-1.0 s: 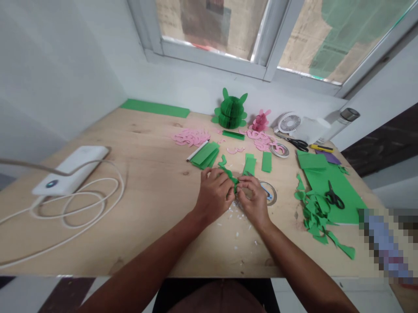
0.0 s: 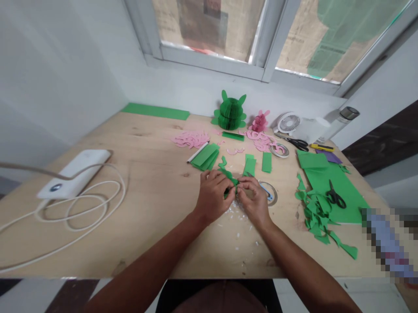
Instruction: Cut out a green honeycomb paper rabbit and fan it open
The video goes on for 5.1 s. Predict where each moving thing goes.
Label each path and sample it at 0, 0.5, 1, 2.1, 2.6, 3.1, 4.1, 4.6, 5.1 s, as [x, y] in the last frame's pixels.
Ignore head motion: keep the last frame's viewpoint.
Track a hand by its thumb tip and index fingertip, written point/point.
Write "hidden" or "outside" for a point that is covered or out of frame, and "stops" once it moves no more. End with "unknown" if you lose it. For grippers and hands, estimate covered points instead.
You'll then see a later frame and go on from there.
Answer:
green honeycomb paper cutout: [232, 180] [232, 181] [239, 173] [231, 183] [224, 182] [228, 182] [231, 186] stops
left hand: [233, 187]/[232, 192] [229, 187]/[230, 192] [239, 203]/[242, 206] [225, 181]/[226, 161] [226, 178]/[223, 163] [229, 183]/[226, 165] [230, 181]/[231, 170] [230, 181]/[230, 170] [228, 179]/[227, 169]
right hand: [238, 189]/[236, 190] [240, 188]/[237, 189] [251, 179]/[250, 179] [247, 184]/[245, 183] [236, 194]/[239, 174] [232, 197]/[247, 169] [243, 191]/[248, 173] [243, 190]/[246, 173] [242, 191]/[241, 177]

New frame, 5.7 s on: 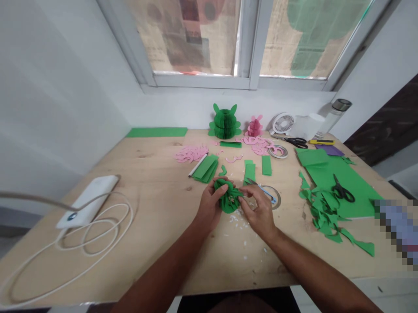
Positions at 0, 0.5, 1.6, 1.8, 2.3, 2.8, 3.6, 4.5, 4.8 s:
green honeycomb paper cutout: [228, 196] [229, 196] [228, 201] [229, 201] [230, 199] [230, 200] [231, 201] [235, 188] [232, 185]
left hand: [229, 187]/[225, 180] [230, 189]/[226, 180] [226, 193]/[224, 193] [226, 194]/[226, 192] [225, 196]/[225, 193] [226, 194]/[225, 196] [227, 195]/[228, 200] [231, 190]/[226, 172] [233, 191]/[226, 173]
right hand: [241, 198]/[238, 191] [242, 196]/[241, 190] [241, 199]/[238, 194] [242, 198]/[238, 194] [242, 198]/[236, 195] [241, 199]/[235, 197] [239, 201]/[233, 194] [244, 193]/[241, 183] [238, 198]/[239, 183]

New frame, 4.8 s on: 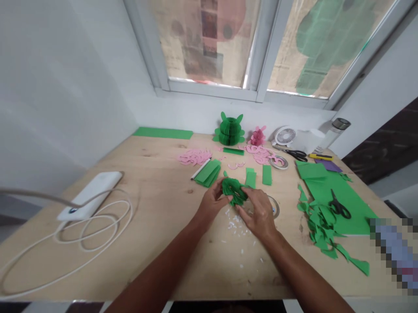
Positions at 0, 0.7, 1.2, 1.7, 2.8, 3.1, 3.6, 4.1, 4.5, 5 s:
green honeycomb paper cutout: [234, 191] [234, 191] [237, 195] [239, 192] [243, 191] [246, 193] [251, 189] [249, 190] [248, 191] [238, 195]
left hand: [235, 198]/[228, 180] [233, 198]/[227, 177] [237, 204]/[233, 181] [239, 206]/[231, 178] [241, 207]/[231, 178] [244, 210]/[238, 183] [238, 202]/[236, 203] [240, 207]/[241, 210] [229, 194]/[228, 186] [239, 205]/[235, 181]
right hand: [239, 205]/[241, 190] [238, 206]/[244, 186] [236, 207]/[244, 184] [238, 203]/[243, 186] [250, 197]/[242, 183] [249, 197]/[245, 184] [254, 195]/[251, 180] [250, 198]/[251, 181] [247, 200]/[251, 183] [239, 205]/[243, 183]

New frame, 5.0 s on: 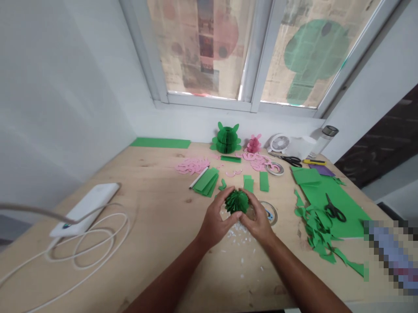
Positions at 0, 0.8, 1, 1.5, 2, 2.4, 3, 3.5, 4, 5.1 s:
green honeycomb paper cutout: [236, 203] [230, 205] [229, 207] [231, 205] [230, 202] [237, 206] [234, 202] [221, 195] [221, 194] [231, 200]
left hand: [238, 212]/[233, 189] [238, 213]/[232, 190] [238, 213]/[233, 191] [238, 211]/[232, 188] [235, 209]/[226, 185] [238, 214]/[233, 189] [232, 206]/[223, 182] [215, 195]/[212, 181] [225, 199]/[217, 179] [226, 200]/[224, 189]
right hand: [238, 212]/[241, 190] [239, 212]/[239, 197] [240, 212]/[239, 198] [240, 211]/[238, 195] [242, 211]/[241, 193] [238, 211]/[242, 192] [247, 203]/[247, 190] [248, 202]/[247, 190] [248, 202]/[247, 191] [253, 199]/[252, 188]

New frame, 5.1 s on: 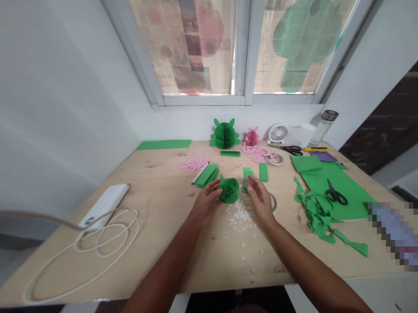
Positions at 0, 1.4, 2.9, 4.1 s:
left hand: [223, 190]/[221, 180] [231, 198]/[228, 174] [225, 185]/[225, 170] [219, 186]/[219, 171]
right hand: [248, 187]/[248, 177] [244, 195]/[244, 178] [239, 199]/[240, 180] [242, 195]/[241, 197]

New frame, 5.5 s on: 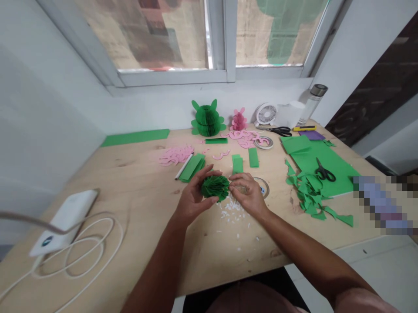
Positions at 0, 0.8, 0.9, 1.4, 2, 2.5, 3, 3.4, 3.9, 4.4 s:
left hand: [219, 200]/[211, 167] [215, 192]/[210, 165] [213, 191]/[209, 165] [212, 182]/[213, 167] [215, 184]/[215, 168] [218, 187]/[216, 168] [222, 191]/[218, 168] stops
right hand: [230, 187]/[229, 190] [234, 186]/[231, 187] [236, 186]/[232, 185] [225, 194]/[224, 177] [231, 188]/[229, 177] [228, 195]/[220, 192] [227, 195]/[222, 193] stops

